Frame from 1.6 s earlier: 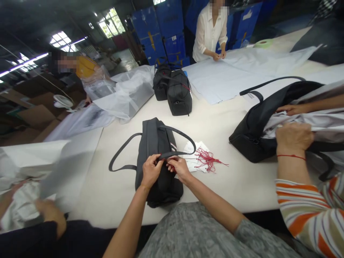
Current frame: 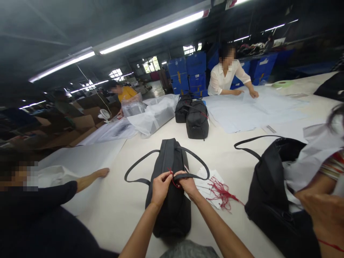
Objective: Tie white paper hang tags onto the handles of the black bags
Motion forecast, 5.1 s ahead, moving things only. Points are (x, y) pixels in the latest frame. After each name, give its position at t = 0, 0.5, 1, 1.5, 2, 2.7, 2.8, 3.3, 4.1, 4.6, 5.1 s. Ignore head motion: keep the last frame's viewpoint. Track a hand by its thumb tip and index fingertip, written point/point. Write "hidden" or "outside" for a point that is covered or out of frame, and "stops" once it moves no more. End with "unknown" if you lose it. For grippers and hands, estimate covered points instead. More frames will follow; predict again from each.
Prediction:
white paper hang tag with red string: (177, 184) (174, 183) (173, 180) (175, 184) (172, 187) (169, 185) (169, 185) (168, 187) (168, 180) (162, 187) (166, 185)
left hand: (172, 175)/(173, 173) (170, 175)/(170, 173) (170, 173)/(170, 171) (168, 179)/(170, 177) (166, 182)/(169, 181) (168, 183)/(170, 183) (168, 182)/(170, 184) (167, 184)/(169, 184) (164, 180)/(168, 176) (159, 190)/(162, 190) (164, 183)/(165, 181)
right hand: (175, 177)/(174, 177) (174, 177)/(173, 178) (172, 175)/(170, 177) (169, 175)/(166, 173) (164, 179)/(164, 179) (167, 180)/(167, 181) (168, 181)/(167, 182) (167, 183)/(166, 184) (168, 175)/(166, 179) (163, 183)/(163, 186) (168, 181)/(167, 185)

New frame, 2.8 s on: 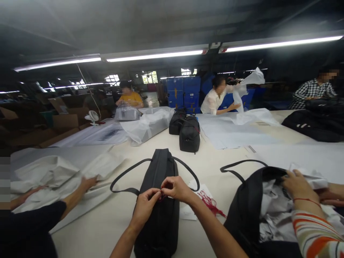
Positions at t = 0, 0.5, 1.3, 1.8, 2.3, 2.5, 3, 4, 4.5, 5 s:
white paper hang tag with red string: (162, 195) (161, 196) (161, 190) (155, 196) (159, 194) (159, 194) (159, 197) (155, 193) (159, 199) (161, 199)
left hand: (162, 192)/(163, 194) (161, 193)/(162, 194) (158, 188)/(162, 185) (152, 199)/(155, 199) (157, 192)/(159, 190) (158, 195)/(160, 191) (156, 195)/(158, 193) (154, 194)/(155, 193) (155, 194)/(157, 196) (156, 195)/(158, 196)
right hand: (162, 190)/(161, 191) (161, 192)/(159, 194) (162, 185)/(159, 189) (157, 192)/(156, 196) (162, 190)/(160, 195) (161, 192)/(158, 194) (160, 194)/(156, 194) (155, 193)/(154, 194) (157, 194)/(158, 197) (157, 195)/(157, 198)

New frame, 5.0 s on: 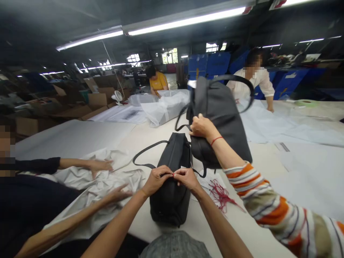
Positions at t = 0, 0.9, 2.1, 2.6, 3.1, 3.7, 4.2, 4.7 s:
white paper hang tag with red string: (176, 179) (170, 173) (182, 160) (184, 169) (182, 162) (185, 172) (185, 175) (189, 181)
left hand: (172, 174)/(174, 176) (168, 170)/(168, 171) (172, 174)/(177, 172) (170, 185)/(169, 190) (170, 181)/(167, 187) (165, 164)/(165, 164) (171, 161)/(170, 161) (170, 166)/(171, 165)
right hand: (172, 175)/(173, 177) (170, 173)/(167, 173) (173, 172)/(171, 176) (173, 183)/(173, 189) (174, 181)/(171, 185) (186, 173)/(182, 161) (184, 181)/(184, 171) (191, 184)/(188, 184)

